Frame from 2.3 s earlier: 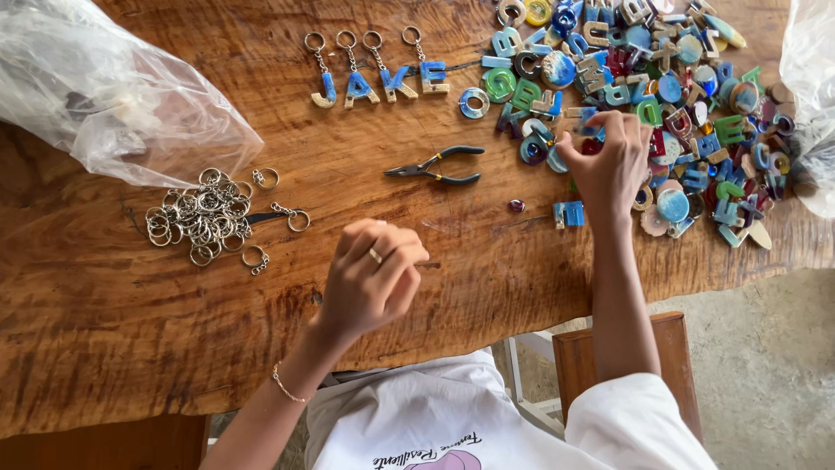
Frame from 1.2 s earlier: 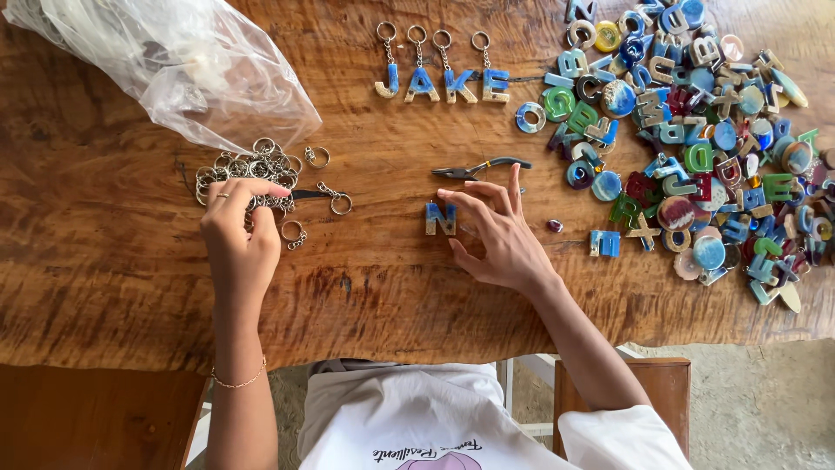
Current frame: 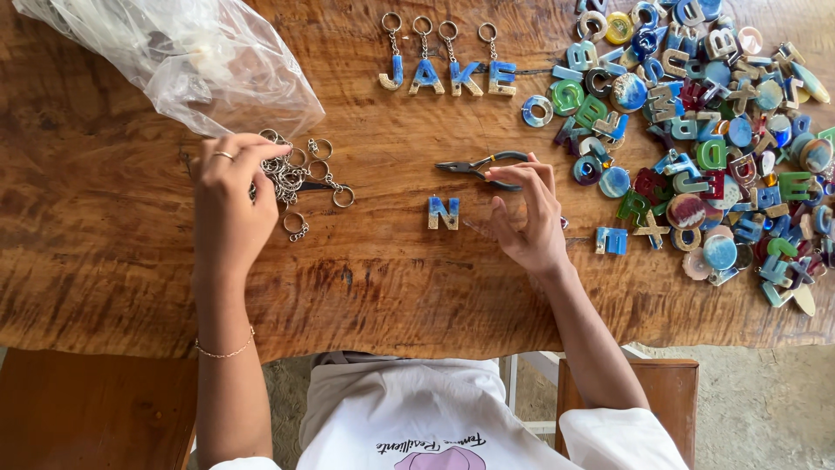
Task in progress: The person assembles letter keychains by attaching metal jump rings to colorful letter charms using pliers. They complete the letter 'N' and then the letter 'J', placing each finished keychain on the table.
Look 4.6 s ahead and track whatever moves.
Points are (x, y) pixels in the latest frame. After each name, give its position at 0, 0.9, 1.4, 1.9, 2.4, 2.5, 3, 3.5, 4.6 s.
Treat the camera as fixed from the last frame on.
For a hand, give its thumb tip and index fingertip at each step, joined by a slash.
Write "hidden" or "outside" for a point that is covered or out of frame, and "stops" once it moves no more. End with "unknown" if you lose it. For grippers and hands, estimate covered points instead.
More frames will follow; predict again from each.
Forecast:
metal key ring with chain: hidden (380, 165) (439, 157) (456, 176) (457, 176) (457, 175) (435, 169) (434, 170) (323, 180)
left hand: (262, 175)/(296, 156) (362, 159)/(375, 159) (423, 148)/(435, 151) (462, 174)/(465, 160) (456, 173)/(458, 171) (454, 173)/(455, 174) (444, 164)/(447, 169) (437, 162)/(440, 163) (270, 191)/(272, 192)
right hand: (496, 198)/(491, 175) (490, 196)/(481, 186) (462, 179)/(467, 170) (467, 173)/(481, 168) (468, 168)/(474, 182) (469, 170)/(475, 179) (483, 178)/(484, 164) stops

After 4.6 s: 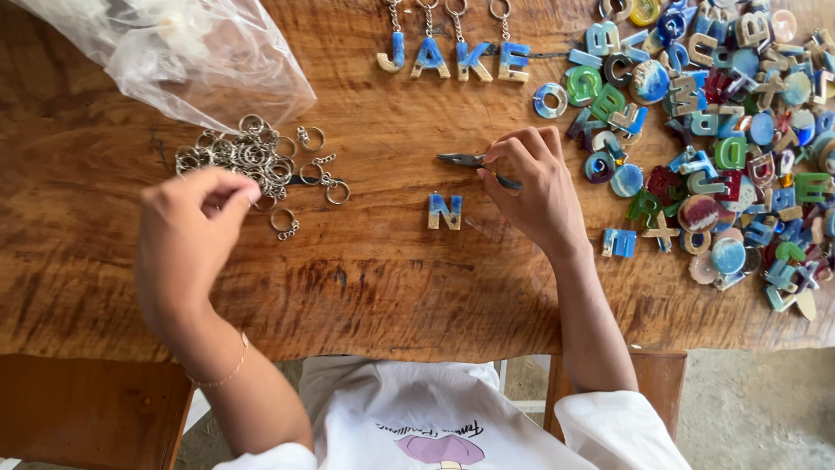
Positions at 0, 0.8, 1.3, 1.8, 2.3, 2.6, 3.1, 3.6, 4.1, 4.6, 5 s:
black-handled needle-nose pliers: (478, 162) (478, 166) (476, 168) (477, 167) (479, 168) (488, 174) (498, 160) stops
metal key ring with chain: hidden hidden (246, 152) (264, 108) (279, 121) (407, 126) (438, 144) (446, 148) (450, 162) (465, 170) (468, 173)
metal key ring with chain: hidden hidden hidden (289, 125) (300, 116) (263, 107) stops
left hand: (252, 187)/(253, 189) (240, 183)/(234, 169) (254, 147)/(253, 142) (254, 109)/(228, 89) (273, 106)/(248, 80) (390, 126)/(383, 102) (424, 141)/(423, 115) (432, 146)/(429, 120) (433, 161)/(437, 131) (462, 178)/(473, 166) (472, 182)/(476, 176)
right hand: (482, 172)/(487, 162) (482, 175)/(489, 163) (479, 177)/(487, 164) (481, 173)/(486, 164) (482, 174)/(487, 165) (471, 172)/(474, 166) (452, 190)/(454, 174) (454, 186)/(466, 175) (469, 177)/(476, 170) stops

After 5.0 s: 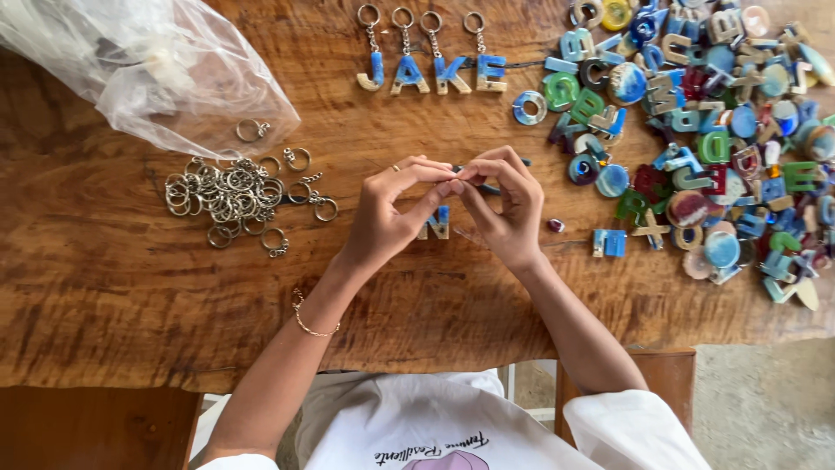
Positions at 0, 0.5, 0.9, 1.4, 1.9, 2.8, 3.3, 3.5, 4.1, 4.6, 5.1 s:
black-handled needle-nose pliers: (480, 176) (480, 176) (480, 176) (470, 169) (482, 171) (466, 166) (456, 170) stops
metal key ring with chain: (451, 181) (449, 176) (446, 179) (425, 168) (397, 145) (405, 158) (409, 165) (410, 169) (394, 171) stops
left hand: (456, 190)/(459, 184) (448, 180)/(455, 173) (446, 187)/(449, 179) (428, 175)/(432, 166) (395, 148)/(403, 146) (403, 154)/(413, 154) (412, 164)/(419, 163) (413, 164)/(419, 165) (417, 166)/(422, 163) (415, 161)/(418, 162) (415, 163)/(417, 169)
right hand: (454, 180)/(462, 178) (449, 180)/(458, 177) (451, 179)/(458, 176) (471, 192)/(481, 165) (489, 180)/(501, 177) (469, 178)/(486, 195) (456, 194)/(483, 206) (460, 192)/(476, 202) stops

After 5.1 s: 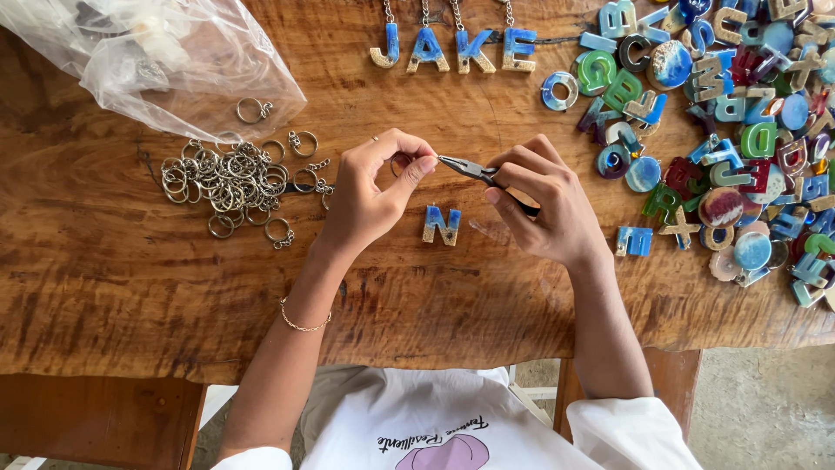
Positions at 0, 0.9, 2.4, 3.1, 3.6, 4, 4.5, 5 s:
black-handled needle-nose pliers: (484, 174) (481, 173) (476, 174) (476, 176) (475, 173) (486, 173) (485, 170) (485, 154)
left hand: (432, 158)/(434, 164) (428, 156)/(430, 163) (424, 152)/(430, 164) (424, 159)/(426, 171) (425, 157)/(431, 168) (436, 164)/(437, 159) (427, 159)/(432, 158) (423, 148)/(426, 147)
right hand: (485, 190)/(499, 202) (485, 186)/(494, 199) (482, 182)/(491, 195) (479, 190)/(490, 202) (485, 185)/(492, 191) (487, 184)/(495, 197) (484, 184)/(495, 194) (488, 169)/(504, 167)

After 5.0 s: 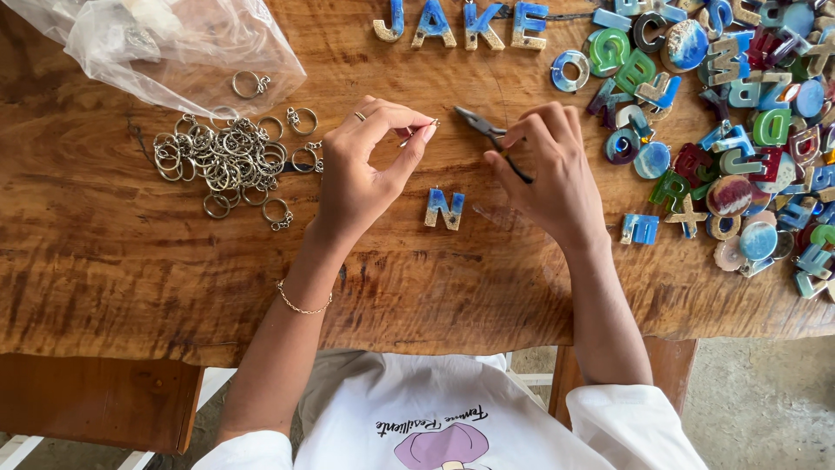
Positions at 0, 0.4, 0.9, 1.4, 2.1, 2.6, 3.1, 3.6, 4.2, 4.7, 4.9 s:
blue and gold letter N charm: (444, 209) (444, 209) (457, 188) (468, 149) (470, 154) (468, 175) (448, 137) stops
black-handled needle-nose pliers: (493, 132) (488, 136) (488, 136) (488, 136) (488, 136) (488, 136) (495, 141) (504, 139) (512, 126) (483, 140) (481, 143)
metal key ring with chain: (412, 134) (408, 133) (411, 134) (428, 142) (428, 150) (441, 158) (423, 135) (425, 133) (414, 129) (415, 137) (417, 139)
left hand: (428, 125)/(432, 124) (426, 124)/(427, 123) (425, 124)/(428, 126) (435, 139)/(436, 138) (445, 145)/(447, 145) (457, 158)/(461, 157) (435, 139)/(437, 136) (430, 130)/(432, 128) (425, 127)/(428, 125) stops
right hand: (494, 150)/(511, 148) (477, 168)/(501, 145) (463, 210)/(462, 172) (489, 157)/(474, 144) (479, 164)/(474, 134) (474, 156)/(471, 140) (483, 178)/(505, 135) (508, 171)/(529, 169) (547, 137)/(535, 168) (491, 163)/(514, 172) (492, 159)/(512, 173)

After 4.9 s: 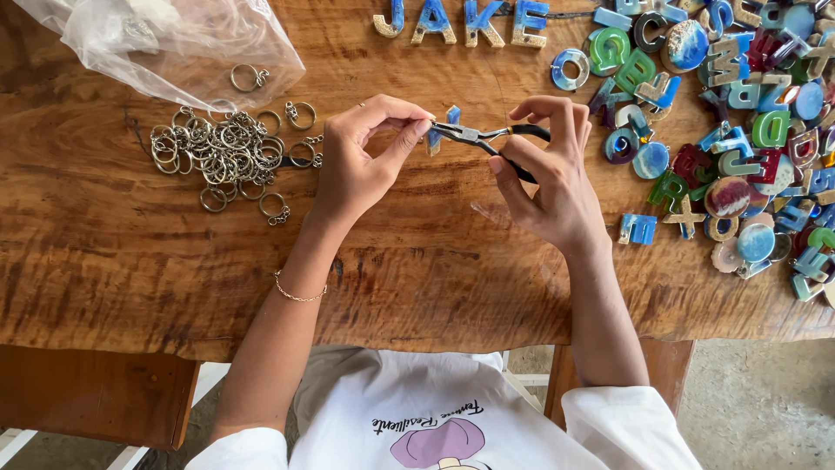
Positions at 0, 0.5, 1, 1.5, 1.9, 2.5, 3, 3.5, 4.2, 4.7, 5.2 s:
blue and gold letter N charm: (442, 131) (439, 130) (439, 130) (442, 137) (439, 152) (445, 137) (442, 128) (446, 122) (460, 137) (478, 144) (477, 146)
black-handled needle-nose pliers: (481, 138) (483, 134) (479, 135) (477, 138) (474, 139) (478, 139) (480, 137) (498, 115) (482, 119) stops
metal key ring with chain: (417, 133) (414, 133) (412, 135) (411, 140) (408, 146) (411, 145) (412, 143) (418, 144) (429, 161) (441, 171) (439, 171)
left hand: (427, 121)/(428, 115) (423, 118)/(428, 118) (424, 120)/(426, 120) (424, 123)/(428, 123) (418, 127)/(422, 127) (421, 125)/(425, 125) (422, 124)/(426, 126) (425, 128)/(428, 126) (440, 146)/(446, 140) (449, 156)/(452, 159) (448, 154)/(451, 159)
right hand: (492, 155)/(513, 169) (495, 155)/(516, 166) (488, 156)/(515, 169) (489, 156)/(515, 169) (486, 157)/(508, 170) (493, 156)/(510, 167) (493, 155)/(513, 166) (508, 131)/(520, 142) (481, 150)/(497, 109) (469, 164)/(483, 115) (472, 164)/(483, 120)

